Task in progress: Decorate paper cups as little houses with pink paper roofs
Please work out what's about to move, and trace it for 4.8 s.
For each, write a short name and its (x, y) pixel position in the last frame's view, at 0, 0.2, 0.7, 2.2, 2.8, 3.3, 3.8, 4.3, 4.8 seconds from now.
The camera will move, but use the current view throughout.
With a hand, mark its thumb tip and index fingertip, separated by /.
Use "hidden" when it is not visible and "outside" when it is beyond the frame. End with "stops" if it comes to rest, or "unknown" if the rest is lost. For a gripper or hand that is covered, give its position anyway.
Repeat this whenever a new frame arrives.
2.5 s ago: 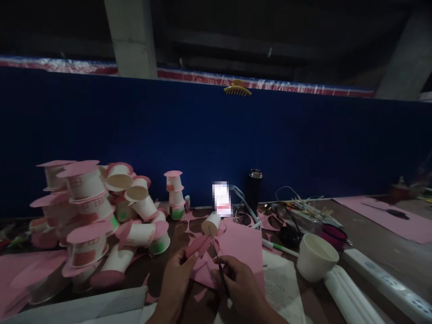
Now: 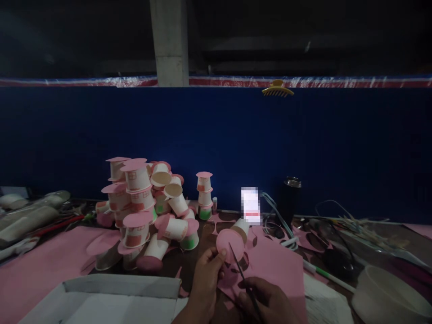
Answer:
pink paper circle: (230, 246) (230, 246) (230, 246) (247, 259) (232, 245) (241, 263) (240, 282) (235, 285) (237, 287)
black-handled scissors: (244, 278) (244, 279) (245, 279) (242, 287) (254, 276) (258, 290) stops
left hand: (226, 249)/(224, 255) (226, 249)/(224, 254) (228, 250)/(224, 255) (241, 260)/(239, 264) (227, 250)/(225, 255) (237, 268)/(234, 268) (232, 292)/(230, 287) (227, 294)/(226, 278) (235, 290)/(240, 293)
right hand: (239, 290)/(237, 290) (240, 291)/(238, 290) (241, 292)/(240, 296) (254, 305)/(252, 307) (265, 288)/(262, 292) (264, 289)/(259, 295) (258, 289)/(251, 263) (251, 288)/(245, 291) (248, 285)/(244, 287)

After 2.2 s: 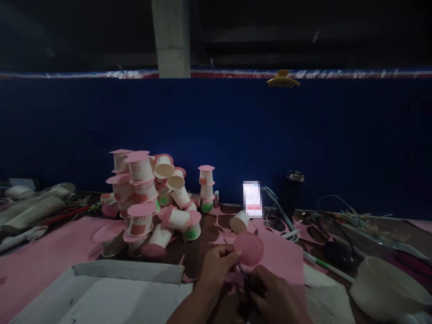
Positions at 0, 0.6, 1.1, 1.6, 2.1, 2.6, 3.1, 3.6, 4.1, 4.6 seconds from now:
pink paper circle: (248, 248) (234, 235) (242, 252) (241, 270) (236, 273) (238, 274) stops
black-handled scissors: (244, 274) (255, 265) (258, 278) stops
white and blue glue stick: (309, 257) (309, 257) (309, 257) (309, 257) (309, 257) (309, 257) (309, 257) (310, 254) (310, 252) (297, 235)
left hand: (243, 249)/(241, 254) (229, 240)/(227, 245) (239, 257)/(236, 257) (234, 279)/(232, 274) (229, 281)/(227, 266) (236, 278)/(241, 280) (236, 271)/(236, 282) (235, 272)/(235, 281) (234, 273)/(235, 282) (237, 271)/(235, 280)
right hand: (254, 292)/(253, 293) (265, 276)/(263, 280) (264, 278)/(260, 282) (258, 277)/(252, 253) (252, 276)/(246, 278) (249, 273)/(245, 275) (270, 253)/(265, 248) (303, 253)/(296, 248) (308, 253)/(308, 248) (306, 234)/(303, 235)

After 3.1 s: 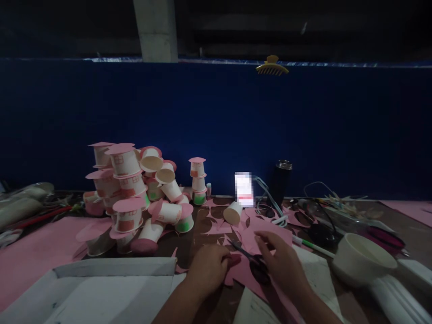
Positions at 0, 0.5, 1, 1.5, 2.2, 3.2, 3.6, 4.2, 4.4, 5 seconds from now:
pink paper circle: (232, 262) (232, 260) (233, 261) (233, 260) (229, 265) (226, 270) (225, 271) (226, 273) (229, 271) (225, 271)
white and blue glue stick: (297, 240) (297, 237) (297, 234) (285, 219) (240, 250) (233, 255) (232, 256) (231, 262) (245, 256) (232, 256)
right hand: (260, 237)/(256, 234) (291, 236)/(285, 232) (295, 235)/(295, 231) (293, 217)/(291, 219) (242, 248)/(237, 249) (231, 255)/(232, 263) (230, 257)/(233, 267) (230, 262)/(232, 272) (243, 247)/(243, 258) (231, 257)/(232, 266)

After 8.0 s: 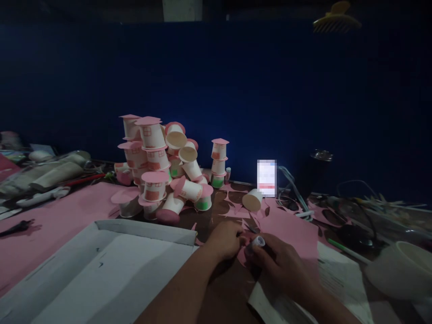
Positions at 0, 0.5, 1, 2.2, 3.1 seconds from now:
white and blue glue stick: (258, 244) (255, 244) (266, 241) (267, 238) (253, 244)
right hand: (255, 245)/(256, 254) (253, 245)/(255, 252) (264, 235)/(270, 248) (267, 232)/(268, 244) (251, 247)/(251, 253)

